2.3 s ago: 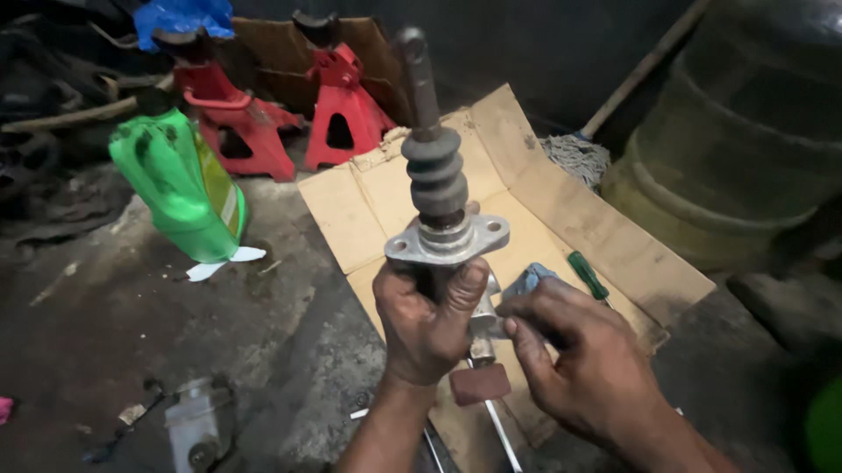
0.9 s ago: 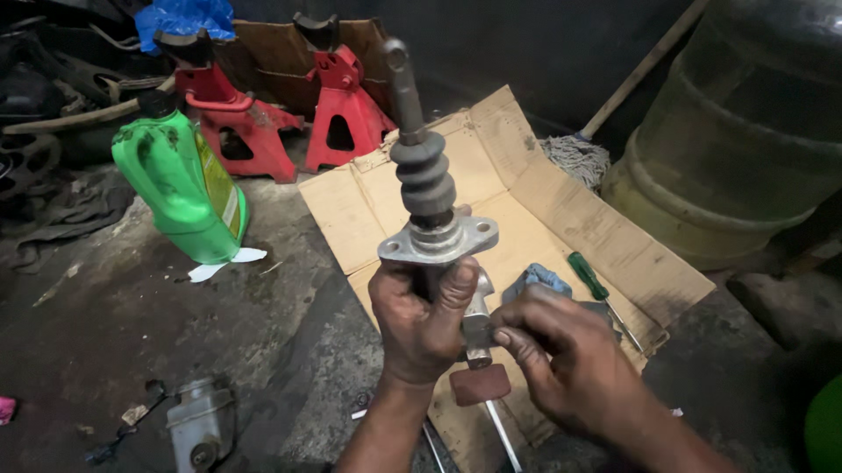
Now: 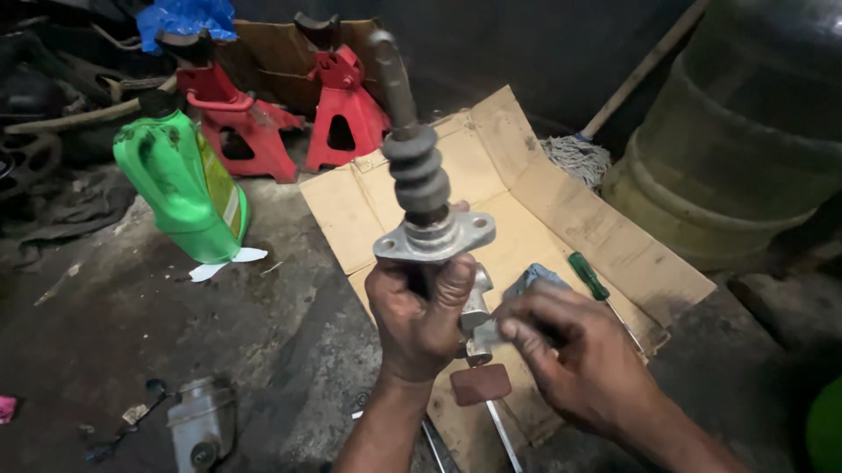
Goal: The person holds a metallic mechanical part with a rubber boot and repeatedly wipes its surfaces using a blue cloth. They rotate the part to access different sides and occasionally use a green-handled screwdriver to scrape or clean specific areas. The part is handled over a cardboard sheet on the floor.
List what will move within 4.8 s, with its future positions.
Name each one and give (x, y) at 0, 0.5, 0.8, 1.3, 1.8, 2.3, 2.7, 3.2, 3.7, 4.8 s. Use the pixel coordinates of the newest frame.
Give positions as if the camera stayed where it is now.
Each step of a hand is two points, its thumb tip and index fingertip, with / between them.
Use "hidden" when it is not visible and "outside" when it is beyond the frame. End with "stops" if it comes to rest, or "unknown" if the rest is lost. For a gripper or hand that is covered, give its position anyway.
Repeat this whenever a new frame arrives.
metal master cylinder with rubber boot: (437, 240) (393, 240) (372, 228) (382, 266) (382, 281) (405, 278) (355, 284) (407, 302) (413, 306) (441, 304)
blue cloth: (539, 280) (539, 280) (539, 280) (558, 315) (551, 314) (512, 365) (523, 325) (505, 339) (480, 331) (487, 370)
grey sandpaper strip: (488, 334) (483, 318) (479, 356) (520, 410) stops
left hand: (468, 259)/(455, 222) (403, 248)/(417, 217) (386, 235)/(402, 231) (354, 248)/(398, 244) (406, 254)/(397, 258) (440, 261)/(435, 261) (299, 249)/(353, 263) (312, 254)/(383, 270) (328, 277)/(371, 268) (417, 258)/(450, 280)
right hand: (506, 328)/(502, 320) (502, 329)/(497, 314) (494, 368)/(478, 357) (602, 336)/(614, 333) (578, 270)/(552, 283) (497, 335)/(492, 326) (569, 280)/(558, 263) (506, 321)/(501, 302) (508, 301)/(478, 281) (463, 379)/(475, 356)

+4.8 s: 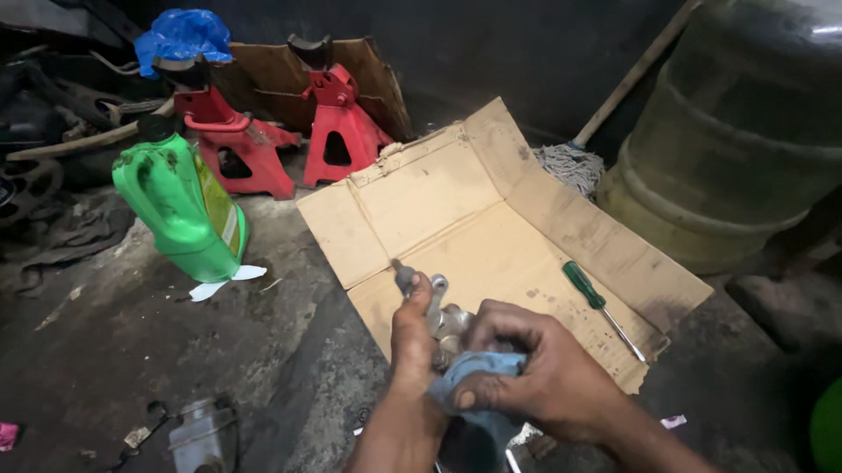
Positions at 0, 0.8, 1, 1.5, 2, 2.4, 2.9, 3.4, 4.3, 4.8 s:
metal master cylinder with rubber boot: (441, 319) (441, 336) (427, 330) (429, 315) (423, 279) (495, 323) (379, 287) (371, 291) (376, 301) (395, 308)
blue cloth: (480, 392) (502, 372) (524, 378) (481, 390) (492, 399) (507, 433) (478, 358) (459, 374) (479, 409) (499, 393)
left hand: (416, 274)/(450, 294) (400, 281)/(443, 304) (379, 266)/(417, 289) (397, 256)/(424, 271) (431, 249)/(451, 265) (541, 338)/(520, 308) (399, 278)/(402, 270) (394, 271)/(404, 281) (409, 289)/(402, 273) (351, 267)/(401, 283)
right hand: (463, 396)/(475, 372) (502, 337)/(498, 320) (552, 287)/(573, 282) (504, 379)/(472, 362) (496, 369)/(486, 368) (498, 363)/(486, 342) (490, 396)/(481, 345) (495, 452)/(476, 438) (516, 322)/(501, 312) (515, 345)/(479, 315)

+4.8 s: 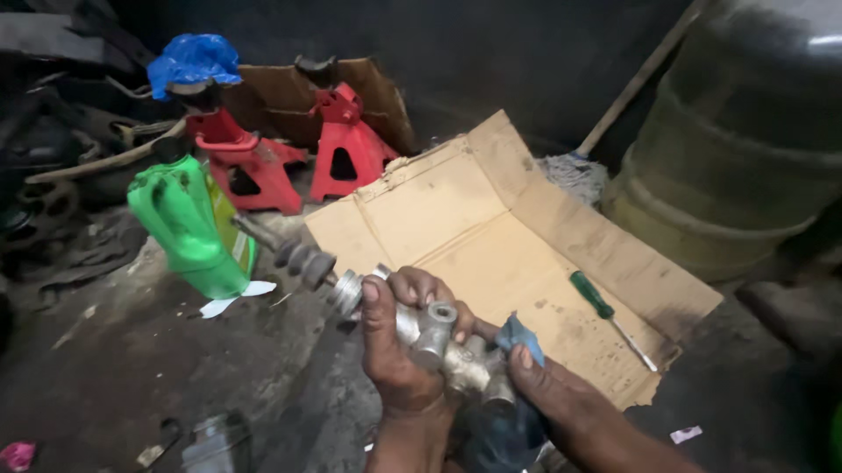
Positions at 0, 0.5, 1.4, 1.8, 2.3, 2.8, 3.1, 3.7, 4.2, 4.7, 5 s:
metal master cylinder with rubber boot: (401, 322) (370, 328) (437, 326) (427, 321) (426, 329) (446, 328) (457, 298) (447, 286) (424, 294) (409, 282) (445, 300)
blue cloth: (507, 407) (530, 424) (569, 332) stops
grey sandpaper strip: (511, 460) (511, 460) (511, 460) (511, 460) (511, 460) (511, 460) (511, 460) (511, 460) (511, 460) (533, 397) (546, 361)
red and green abrasive pad: hidden hidden (473, 446) (539, 320) (462, 312) (461, 300) (510, 302) (459, 358) (486, 368) (514, 379) (514, 379)
left hand: (356, 282)/(406, 296) (283, 290)/(350, 283) (397, 286)/(427, 296) (406, 282)/(414, 297) (441, 318)/(464, 319) (442, 308)/(462, 310) (451, 291)/(473, 267) (420, 265)/(468, 276) (380, 264)/(444, 268) (382, 272)/(427, 258) (453, 263)/(460, 276)
right hand: (521, 357)/(484, 326) (547, 310)/(536, 303) (480, 419)/(474, 409) (543, 358)/(531, 325) (454, 426)/(484, 323) (497, 362)/(471, 320) (526, 315)/(512, 305) (494, 410)/(471, 372) (564, 328)/(556, 319) (517, 435)/(509, 426) (544, 360)/(529, 351)

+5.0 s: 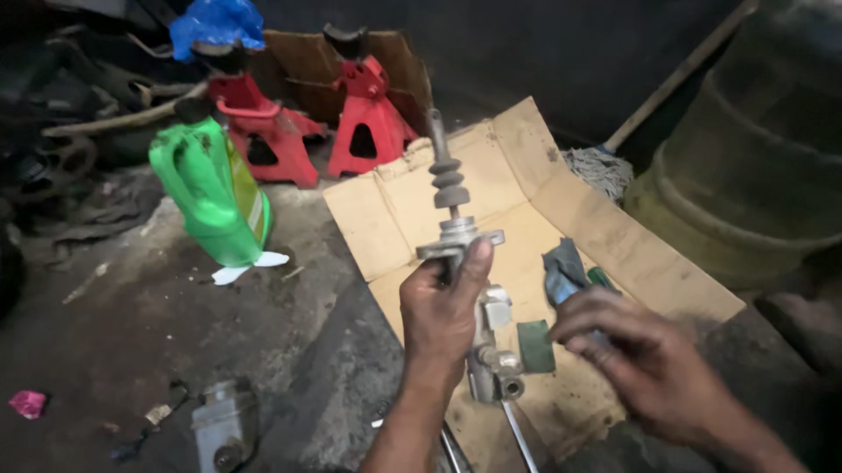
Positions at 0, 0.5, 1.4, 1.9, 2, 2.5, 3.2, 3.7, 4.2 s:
metal master cylinder with rubber boot: (471, 282) (487, 290) (478, 294) (471, 314) (468, 319) (484, 321) (483, 302) (484, 309) (456, 299)
grey sandpaper strip: (595, 346) (506, 370) (508, 352) (520, 361) (512, 377) (499, 368) (530, 343) (506, 366) (522, 345)
left hand: (484, 245)/(486, 259) (490, 247)/(500, 278) (475, 246)/(491, 277) (469, 271)/(484, 298) (465, 272)/(484, 299) (480, 274)/(497, 307) (478, 257)/(496, 287) (479, 259)/(496, 289) (454, 264)/(458, 273)
right hand: (567, 349)/(552, 339) (538, 361)/(523, 347) (535, 354)/(525, 342) (533, 365)/(532, 360) (529, 373)/(526, 367) (505, 370)/(505, 358) (544, 343)/(533, 330) (510, 379)/(509, 366) (522, 354)/(527, 332)

